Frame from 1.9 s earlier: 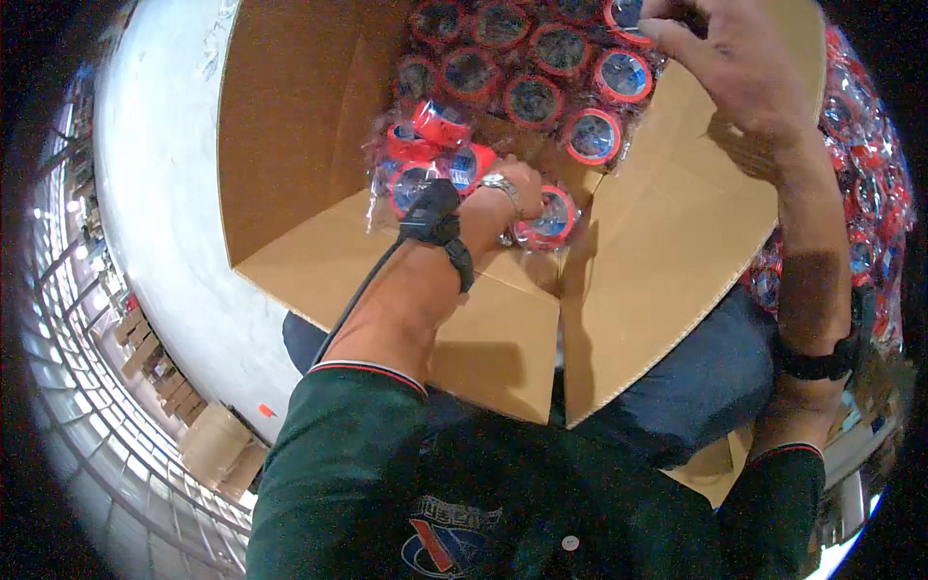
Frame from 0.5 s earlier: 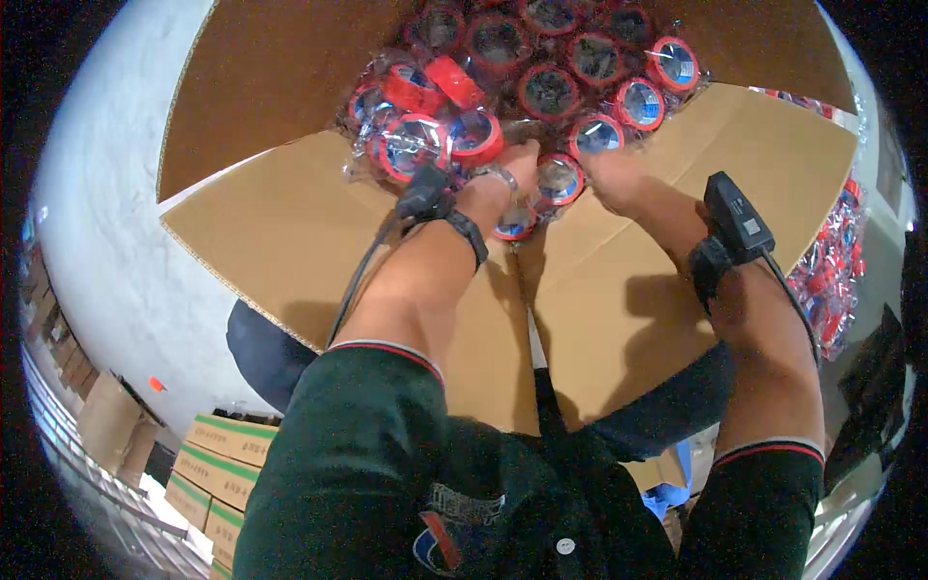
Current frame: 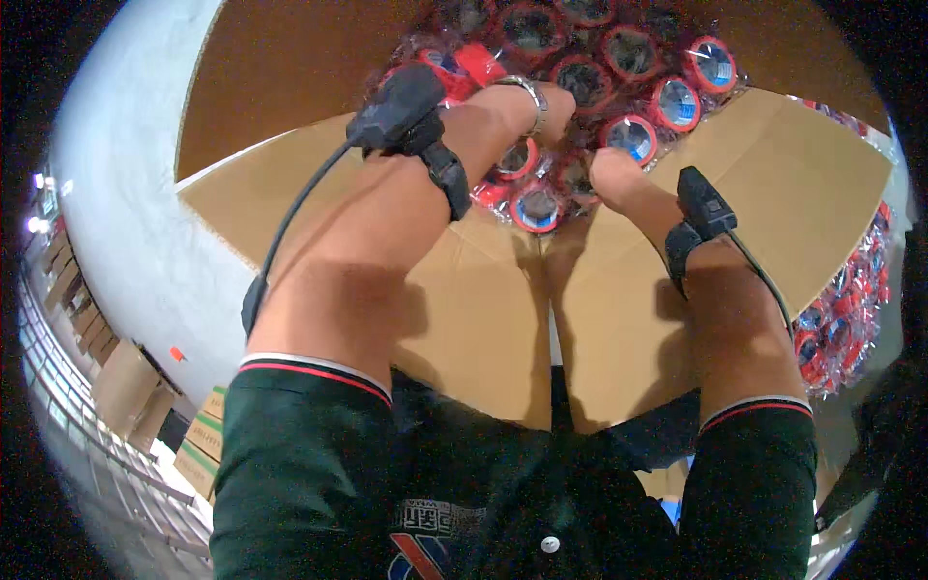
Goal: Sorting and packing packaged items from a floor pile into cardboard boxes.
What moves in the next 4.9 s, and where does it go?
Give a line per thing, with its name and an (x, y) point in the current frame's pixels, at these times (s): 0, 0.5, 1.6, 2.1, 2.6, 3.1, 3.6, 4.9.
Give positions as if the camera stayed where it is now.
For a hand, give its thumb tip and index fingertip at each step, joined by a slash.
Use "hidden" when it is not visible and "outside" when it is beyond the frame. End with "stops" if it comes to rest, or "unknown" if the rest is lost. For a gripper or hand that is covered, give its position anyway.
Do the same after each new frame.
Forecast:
wrapped red tape roll: hidden hidden hidden hidden (566, 171) (591, 185) stops
wrapped red tape roll: (513, 155) (513, 155) (513, 155) (513, 155) (513, 155) (513, 155) (521, 158) (537, 223)
left hand: (548, 134)/(542, 129) (510, 140)/(518, 98) (520, 124)/(523, 102) (520, 121)/(523, 95) (560, 154)/(566, 140) (576, 167)/(566, 145) (509, 143)/(514, 133) (523, 201)/(526, 192)
right hand: (599, 185)/(596, 172) (600, 170)/(595, 161) (587, 175)/(584, 172) (547, 212)/(543, 211) (656, 169)/(656, 162) (619, 186)/(624, 184) (621, 183)/(615, 177) (567, 219)/(568, 215)

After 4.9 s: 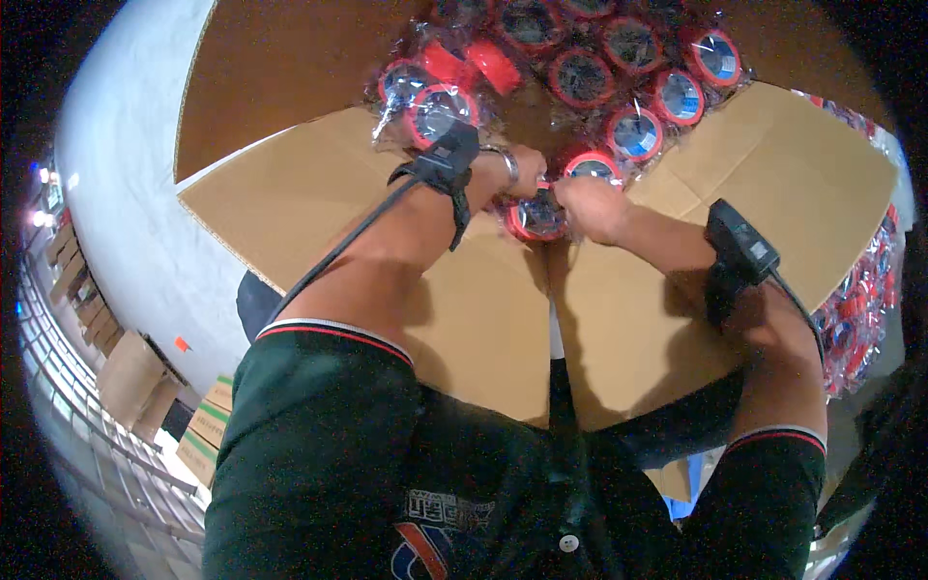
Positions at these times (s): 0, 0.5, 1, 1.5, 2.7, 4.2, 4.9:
wrapped red tape roll: hidden hidden (498, 181) (500, 152) (552, 127) hidden hidden
wrapped red tape roll: (493, 65) (493, 65) (493, 65) (493, 65) (493, 65) (533, 134) (552, 130)
left hand: (526, 191)/(530, 182) (516, 203)/(523, 194) (471, 182)/(477, 172) (494, 141)/(489, 136) (541, 120)/(531, 117) (532, 123)/(515, 93) (542, 121)/(532, 94)
right hand: (569, 210)/(570, 206) (553, 223)/(547, 218) (657, 71)/(657, 60) (645, 128)/(647, 122) (569, 125)/(567, 121) (623, 93)/(625, 87) (572, 137)/(571, 133)

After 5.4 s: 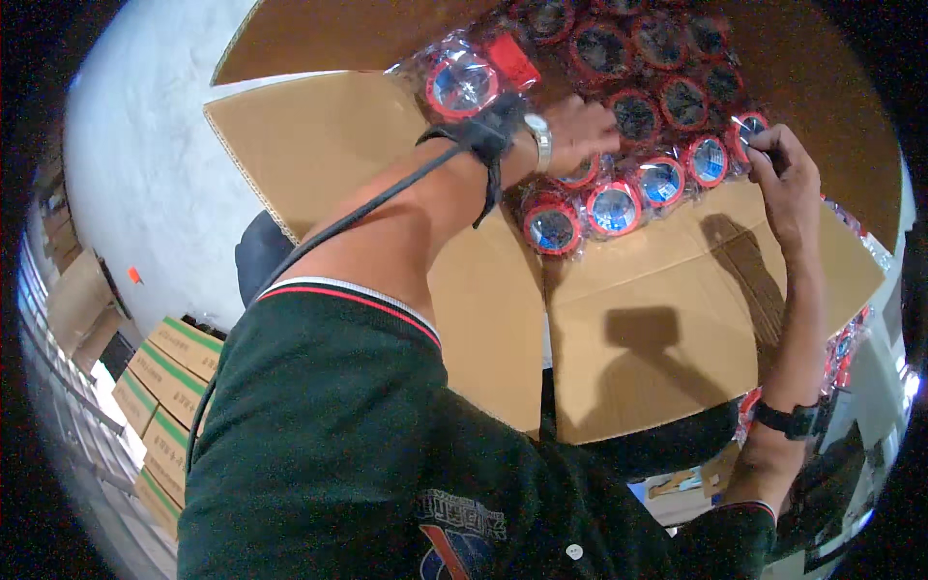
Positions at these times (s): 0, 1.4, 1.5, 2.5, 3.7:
wrapped red tape roll: (461, 83) (535, 153) (518, 165) (514, 172) (517, 172)
left hand: (576, 159)/(600, 136) (535, 128)/(528, 123) (523, 145)/(520, 141) (511, 176)/(526, 145) (537, 166)/(531, 138)
right hand: (747, 153)/(753, 145) (739, 144)/(749, 134) (736, 143)/(746, 134) (702, 156)/(706, 147) (693, 170)/(698, 161)

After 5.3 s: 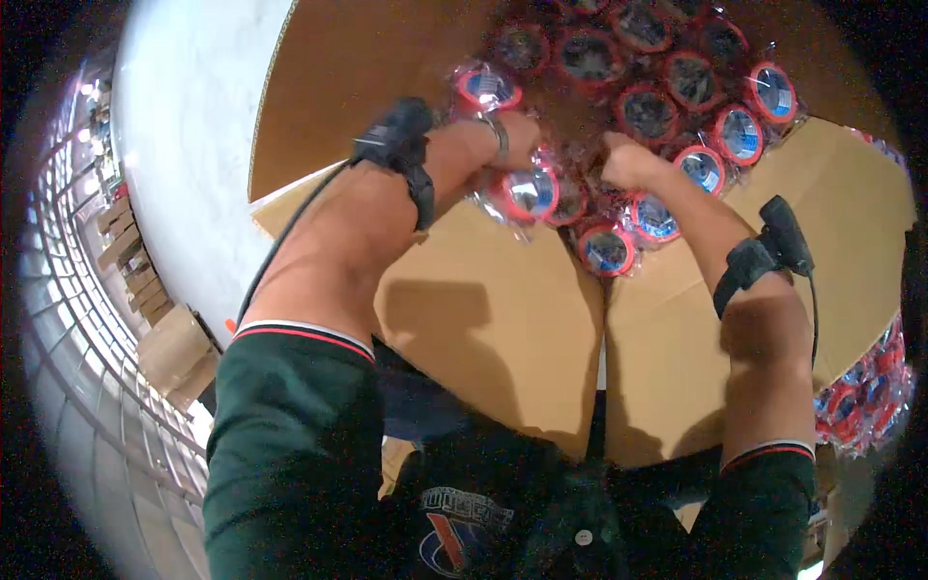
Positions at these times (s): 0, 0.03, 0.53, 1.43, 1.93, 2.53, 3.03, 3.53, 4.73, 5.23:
wrapped red tape roll: (528, 191) (527, 199) (511, 152) (517, 158) stops
wrapped red tape roll: (489, 90) (489, 90) (489, 90) (536, 105) (556, 114) (555, 115) (554, 113) (556, 112) (552, 123) (565, 112)
left hand: (524, 163)/(520, 150) (527, 172)/(523, 158) (534, 193)/(535, 183) (550, 118)/(547, 108) (540, 119)/(528, 97) (526, 131)/(519, 115) (537, 124)/(527, 109) (552, 116)/(539, 106) (549, 109)/(542, 107) (540, 134)/(537, 126)
right hand: (602, 177)/(595, 156) (605, 175)/(598, 154) (577, 215)/(575, 208) (593, 116)/(588, 114) (600, 116)/(596, 106) (579, 132)/(568, 118) (561, 126)/(563, 121) (593, 117)/(591, 106) (593, 130)/(587, 121) (606, 120)/(604, 113)

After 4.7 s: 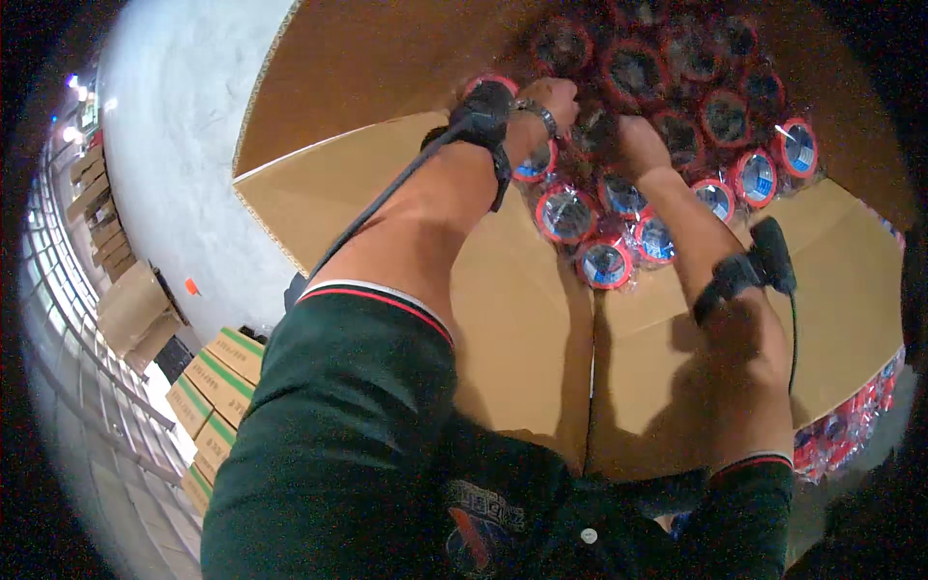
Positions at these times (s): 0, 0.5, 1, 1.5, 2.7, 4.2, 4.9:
wrapped red tape roll: (490, 93) (490, 93) (519, 118) (523, 105) hidden hidden (500, 119)
wrapped red tape roll: hidden hidden hidden hidden hidden (697, 44) (540, 80)
left hand: (575, 108)/(567, 104) (561, 132)/(558, 121) (516, 96)/(526, 85) (514, 84)/(513, 81) (584, 53)/(581, 54) (687, 9)/outside (535, 65)/(532, 45)
right hand: (613, 138)/(609, 127) (634, 133)/(632, 125) (550, 165)/(551, 164) (552, 138)/(545, 120) (685, 129)/(683, 122) (741, 41)/(745, 35) (741, 47)/(744, 36)

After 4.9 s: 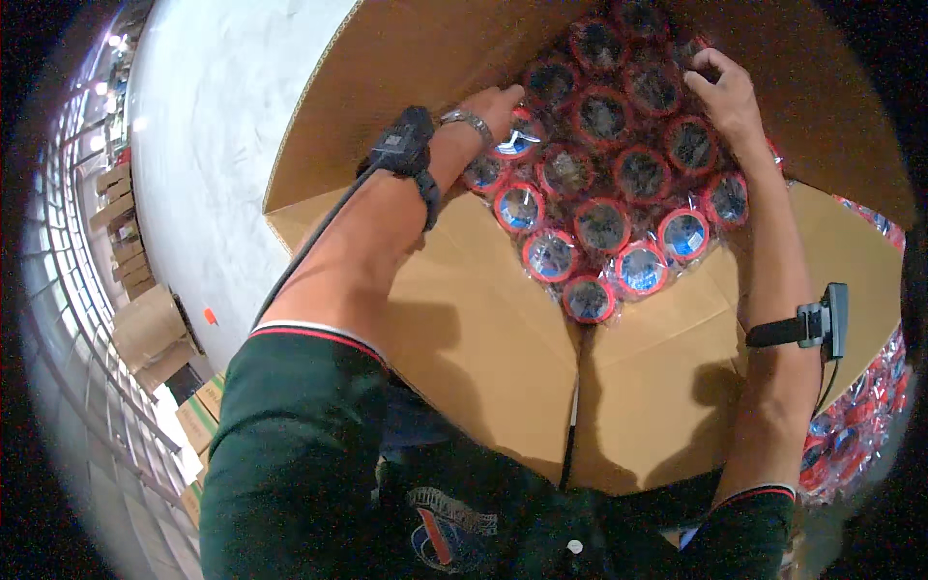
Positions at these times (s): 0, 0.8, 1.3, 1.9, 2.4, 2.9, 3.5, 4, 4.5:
wrapped red tape roll: hidden hidden (742, 420) (751, 428) (747, 406) (771, 375) (804, 509) (755, 279) (649, 567)
wrapped red tape roll: hidden hidden hidden hidden hidden hidden hidden (750, 402) (772, 540)
large open cardboard box: (592, 210) (638, 211) (675, 213) stops
left hand: (514, 120)/(511, 102) (540, 133)/(559, 97) (508, 176)/(544, 122) (523, 152)/(548, 111) (518, 160)/(548, 125) (530, 160)/(558, 126) (820, 516)/(846, 454) (785, 272)/(797, 231) outside/(748, 499)

